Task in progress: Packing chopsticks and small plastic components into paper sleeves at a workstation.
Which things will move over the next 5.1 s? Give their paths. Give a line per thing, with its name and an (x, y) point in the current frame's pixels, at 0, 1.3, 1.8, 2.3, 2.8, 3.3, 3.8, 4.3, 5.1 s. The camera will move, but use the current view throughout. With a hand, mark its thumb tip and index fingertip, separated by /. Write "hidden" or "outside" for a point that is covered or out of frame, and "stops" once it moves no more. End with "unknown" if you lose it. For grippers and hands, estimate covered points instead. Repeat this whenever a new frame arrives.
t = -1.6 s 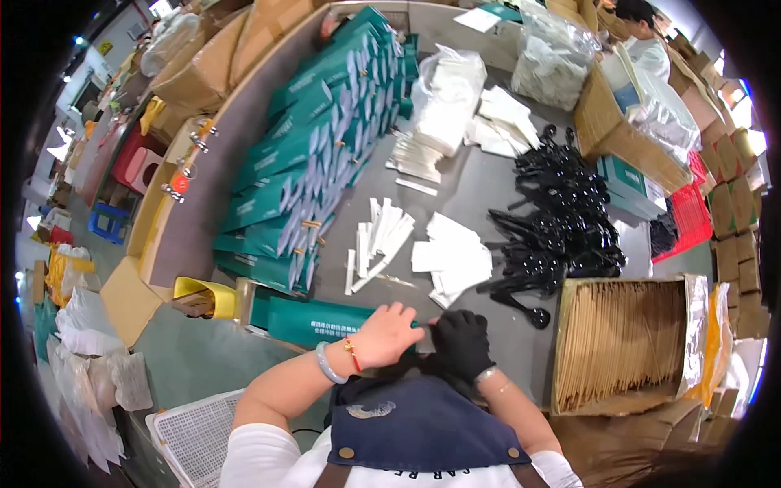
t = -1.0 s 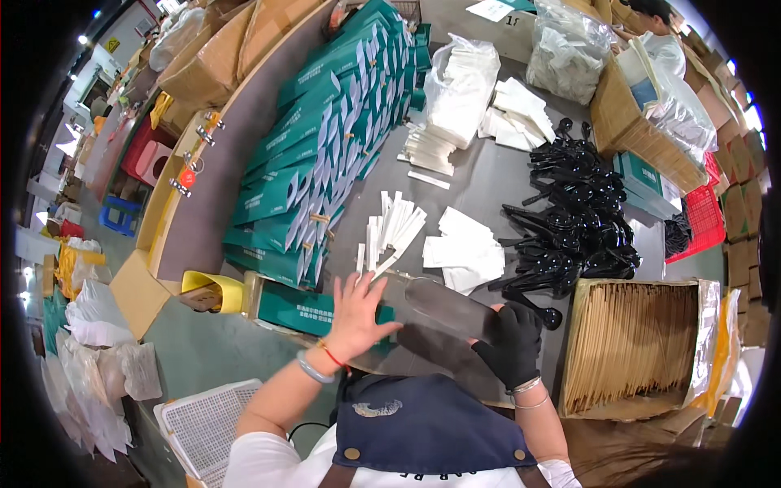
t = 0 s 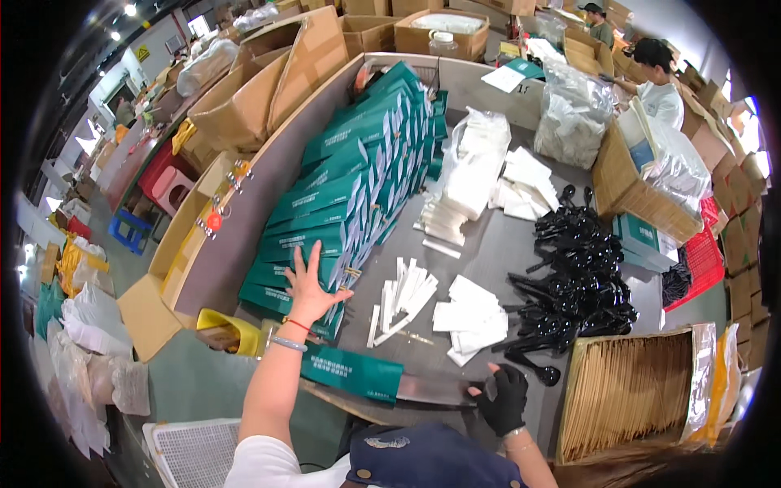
pair of wooden chopsticks: hidden hidden hidden hidden (646, 389) (530, 342) (530, 351) (438, 361) (481, 398)
black plastic spoon: hidden hidden hidden hidden hidden hidden (523, 368) (437, 384) (434, 381)
folded white napkin: hidden hidden hidden hidden hidden (462, 309) (462, 326) (440, 394) hidden
white wrapped toothpick: hidden hidden hidden hidden (415, 300) (432, 316) (452, 336) (437, 398) hidden
left hand: (347, 294)/(316, 240) (332, 192)/(312, 171) (347, 182)/(362, 169) (364, 214)/(370, 193) (411, 312)/(407, 311) (451, 321)/(446, 304) (442, 348)/(436, 340) (410, 403)/(419, 384) (406, 404)/(420, 370)
right hand: (470, 392)/(491, 368) (567, 396)/(586, 382) (606, 409)/(621, 401) (608, 425)/(618, 422) (620, 417)/(623, 415) (538, 374)/(543, 366) (536, 378)/(541, 375) (459, 386)/(462, 374) (446, 398)/(444, 390)

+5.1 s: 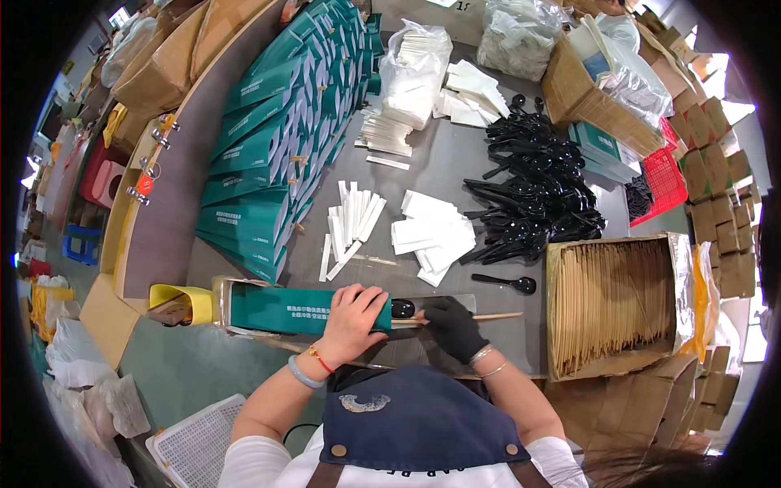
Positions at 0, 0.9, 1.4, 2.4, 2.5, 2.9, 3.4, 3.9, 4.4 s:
metal guide scoop: (433, 307) (433, 307) (433, 307) (425, 320) (426, 319) (433, 304) (391, 316) (443, 310) (443, 310)
green paper sleeve: (312, 311) (314, 312) (314, 313) (320, 312) (316, 312) (240, 223) (240, 223) hidden hidden
green paper sleeve: hidden hidden hidden hidden hidden (319, 312) (296, 308) stops
pair of wooden chopsticks: (458, 318) (436, 316) (414, 316) hidden hidden hidden hidden hidden hidden
white wrapped toothpick: (344, 259) (344, 259) (344, 259) (344, 259) (344, 259) (344, 259) (344, 259) (387, 266) (417, 232)
right hand: (421, 323)/(417, 316) (488, 316)/(488, 312) (447, 315)/(446, 310) (422, 334)/(428, 299) (433, 333)/(438, 298) (454, 330)/(466, 297) (396, 338)/(402, 302) (586, 324)/(595, 319) (581, 328)/(588, 323)

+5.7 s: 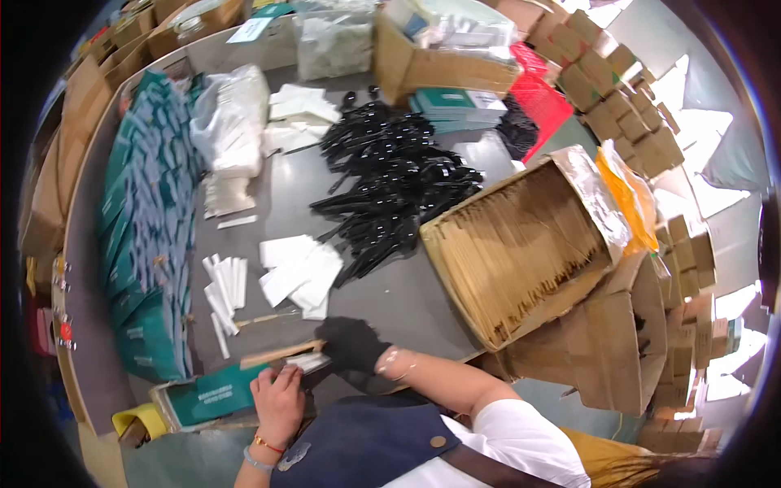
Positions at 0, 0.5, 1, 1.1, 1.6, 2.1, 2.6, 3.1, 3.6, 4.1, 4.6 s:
metal guide scoop: (311, 366) (311, 366) (311, 366) (322, 341) (305, 337) (308, 358) (317, 357) stops
green paper sleeve: (222, 393) (223, 390) (239, 384) (239, 383) (137, 321) hidden hidden hidden hidden hidden hidden
green paper sleeve: hidden hidden hidden hidden (226, 389) (212, 383) (239, 383) stops
pair of wooden chopsticks: (283, 354) (326, 356) hidden hidden hidden hidden hidden hidden hidden hidden hidden
white wrapped toothpick: (221, 335) (221, 335) (221, 335) (221, 335) (221, 335) (221, 335) (228, 323) (217, 326) (224, 330) (275, 283) (277, 282)
left hand: (300, 394)/(297, 373) (289, 392)/(268, 357) (309, 378)/(298, 340) (306, 377)/(305, 342) (202, 349)/(186, 329) (286, 367)/(245, 341) (226, 337)/(219, 336) (205, 344)/(206, 340) (214, 346)/(213, 328) (278, 295)/(273, 292) (279, 302)/(268, 276)
right hand: (329, 349)/(328, 336) (369, 345)/(347, 335) (317, 369)/(316, 352) (322, 371)/(317, 342) (359, 347)/(353, 310) (329, 376)/(326, 339) (527, 237)/(541, 217) (549, 223)/(564, 208) (504, 239)/(526, 227) (522, 261)/(536, 250) (515, 283)/(521, 282)

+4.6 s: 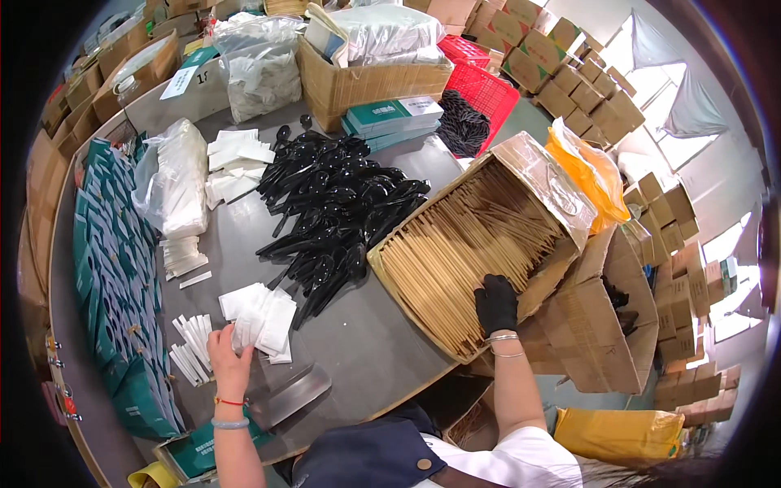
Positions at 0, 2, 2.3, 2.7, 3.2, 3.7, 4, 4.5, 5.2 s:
metal guide scoop: (292, 396) (292, 396) (292, 396) (289, 396) (277, 381) (261, 413) (235, 423) stops
green paper sleeve: (210, 448) (200, 448) (218, 439) (220, 436) (132, 405) hidden hidden hidden hidden
folded white napkin: (248, 327) (288, 403) hidden hidden hidden hidden hidden hidden hidden
white wrapped toothpick: (239, 333) (284, 402) hidden hidden hidden hidden hidden hidden hidden
white wrapped toothpick: hidden hidden hidden hidden hidden hidden hidden (232, 350) (251, 352)
left hand: (248, 350)/(232, 328) (278, 439)/(255, 414) (293, 425)/(266, 395) (283, 418)/(279, 390) (211, 410)/(185, 393) (271, 416)/(224, 401) (270, 418)/(225, 397) (229, 365)/(224, 363) (255, 361)/(239, 357)
right hand: (477, 287)/(483, 285) (334, 378)/(319, 365) (307, 399)/(304, 394) (302, 410)/(287, 381) (330, 383)/(313, 350) (326, 406)/(309, 375) (289, 426)/(269, 394) (467, 276)/(476, 264) (385, 309)/(381, 296)

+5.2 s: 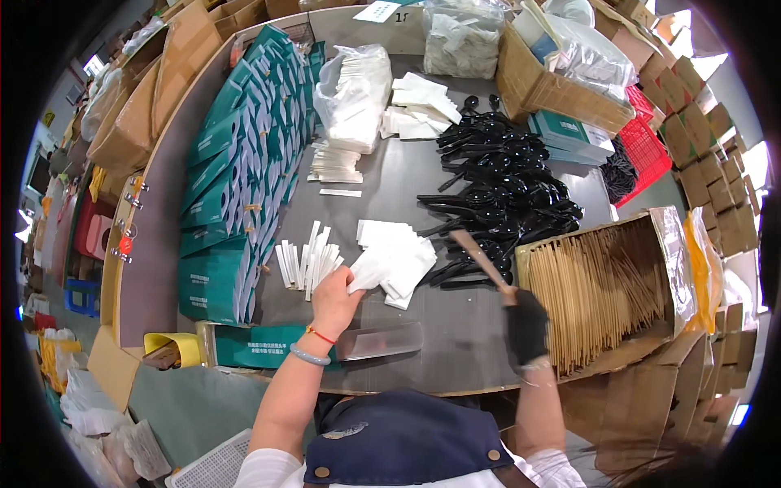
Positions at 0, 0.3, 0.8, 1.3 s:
green paper sleeve: (273, 346) (273, 346) (278, 346) (290, 346)
pair of wooden chopsticks: (483, 262) (448, 270) (349, 336) (378, 350)
black plastic spoon: hidden hidden (387, 332) (369, 337)
folded white napkin: (370, 271) (382, 326) (371, 344) hidden
white wrapped toothpick: (364, 282) (375, 339) (372, 350) hidden
left hand: (361, 292)/(349, 281) (362, 341)/(358, 327) (360, 368)/(366, 353) (357, 366)/(354, 327)
right hand: (507, 304)/(509, 292) (476, 290)/(476, 281) (394, 340)/(393, 330) (389, 359)/(374, 334)

